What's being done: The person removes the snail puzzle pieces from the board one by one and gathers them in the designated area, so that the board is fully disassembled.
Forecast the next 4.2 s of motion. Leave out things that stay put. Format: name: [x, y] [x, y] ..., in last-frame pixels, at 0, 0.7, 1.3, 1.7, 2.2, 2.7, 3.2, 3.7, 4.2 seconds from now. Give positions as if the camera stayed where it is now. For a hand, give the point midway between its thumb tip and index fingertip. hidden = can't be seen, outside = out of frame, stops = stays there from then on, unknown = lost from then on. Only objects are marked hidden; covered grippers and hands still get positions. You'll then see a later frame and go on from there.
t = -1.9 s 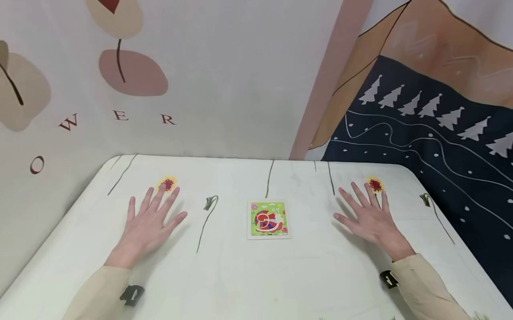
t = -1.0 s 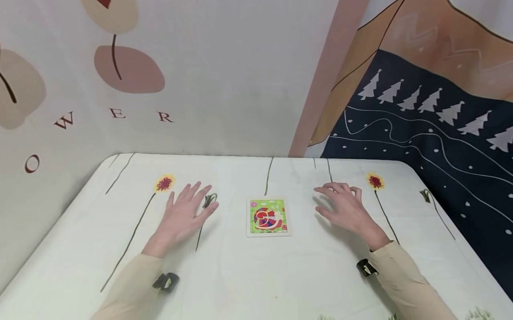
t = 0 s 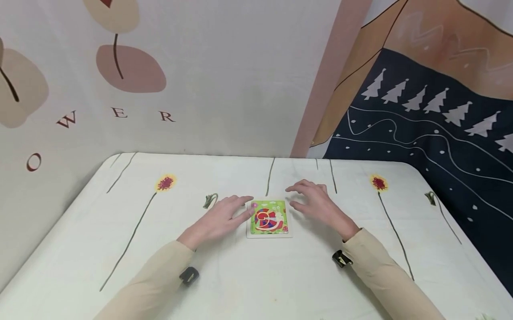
left hand: [246, 205] [246, 218] [247, 224] stops
right hand: [282, 198] [271, 204] [261, 205] [254, 205] [248, 204] [248, 204] [250, 202] [252, 200] [256, 198]

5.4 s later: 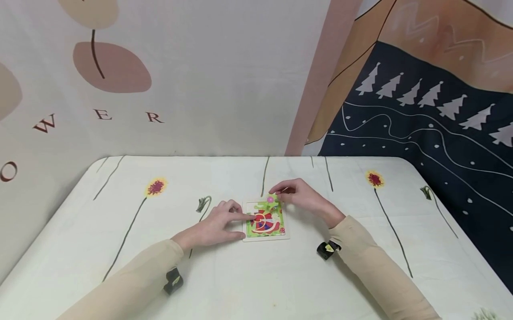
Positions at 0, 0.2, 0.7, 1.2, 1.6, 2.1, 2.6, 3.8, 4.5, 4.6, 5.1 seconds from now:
green puzzle piece with pink flower: [272, 200] [276, 199] [286, 200] [292, 200] [297, 199] [301, 201] [302, 202] [301, 205] [301, 205] [301, 205] hidden
left hand: [243, 228] [243, 228] [243, 228] [243, 228] [243, 228] [243, 228] [243, 228] [243, 228] [253, 225] stops
right hand: [267, 195] [271, 194] [280, 195] [287, 194] [291, 193] [295, 195] [296, 195] [292, 195] [277, 194] [275, 195] [265, 199]

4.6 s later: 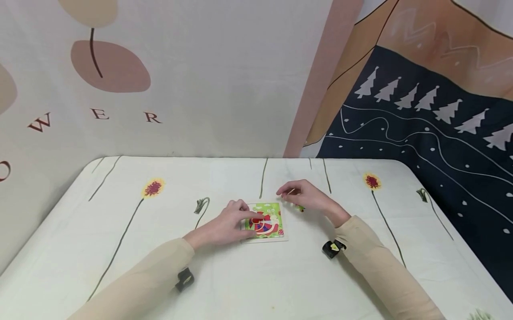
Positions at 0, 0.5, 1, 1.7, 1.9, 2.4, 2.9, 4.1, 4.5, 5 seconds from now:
green puzzle piece with red edge: [263, 208] [263, 208] [262, 209] [261, 208] [262, 207] [261, 207] [263, 205] [281, 207] [289, 207] [302, 206]
right hand: [274, 196] [264, 200] [253, 206] [253, 210] [253, 211] [254, 204] [257, 200] [274, 201] [282, 201] [294, 200]

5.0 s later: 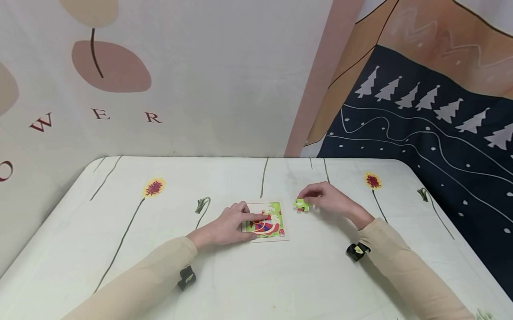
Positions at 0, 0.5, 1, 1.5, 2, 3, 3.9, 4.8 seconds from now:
green puzzle piece with red edge: [302, 205] [312, 204] [316, 204] [315, 204] [315, 204] hidden hidden hidden
right hand: [295, 199] [304, 198] [308, 198] [308, 197] [309, 198] [283, 201] [267, 208] [268, 210]

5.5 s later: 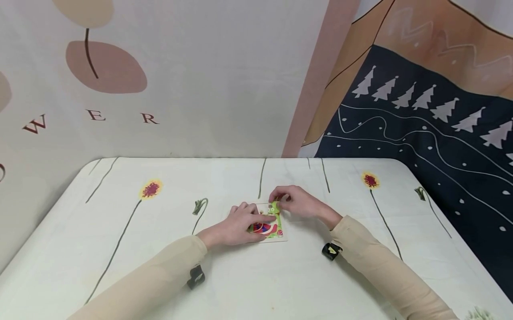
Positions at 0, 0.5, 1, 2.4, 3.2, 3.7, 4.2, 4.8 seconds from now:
green corner puzzle piece: [274, 207] [279, 205] [297, 203] [329, 201] stops
right hand: [267, 205] [272, 199] [290, 197] [322, 195] [323, 197] [323, 196] [319, 195] [303, 201]

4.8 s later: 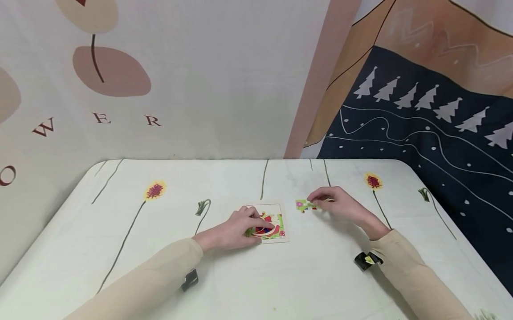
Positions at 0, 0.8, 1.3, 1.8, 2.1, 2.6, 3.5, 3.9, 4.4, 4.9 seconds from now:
green, white and red puzzle piece: [277, 220] [277, 220] [277, 220] [277, 219] [277, 219] [276, 219] [277, 216] [280, 215] [291, 214] [304, 215]
right hand: [305, 202] [284, 213] [276, 216] [275, 217] [275, 217] [275, 215] [276, 210] [279, 209] [289, 208] [302, 210]

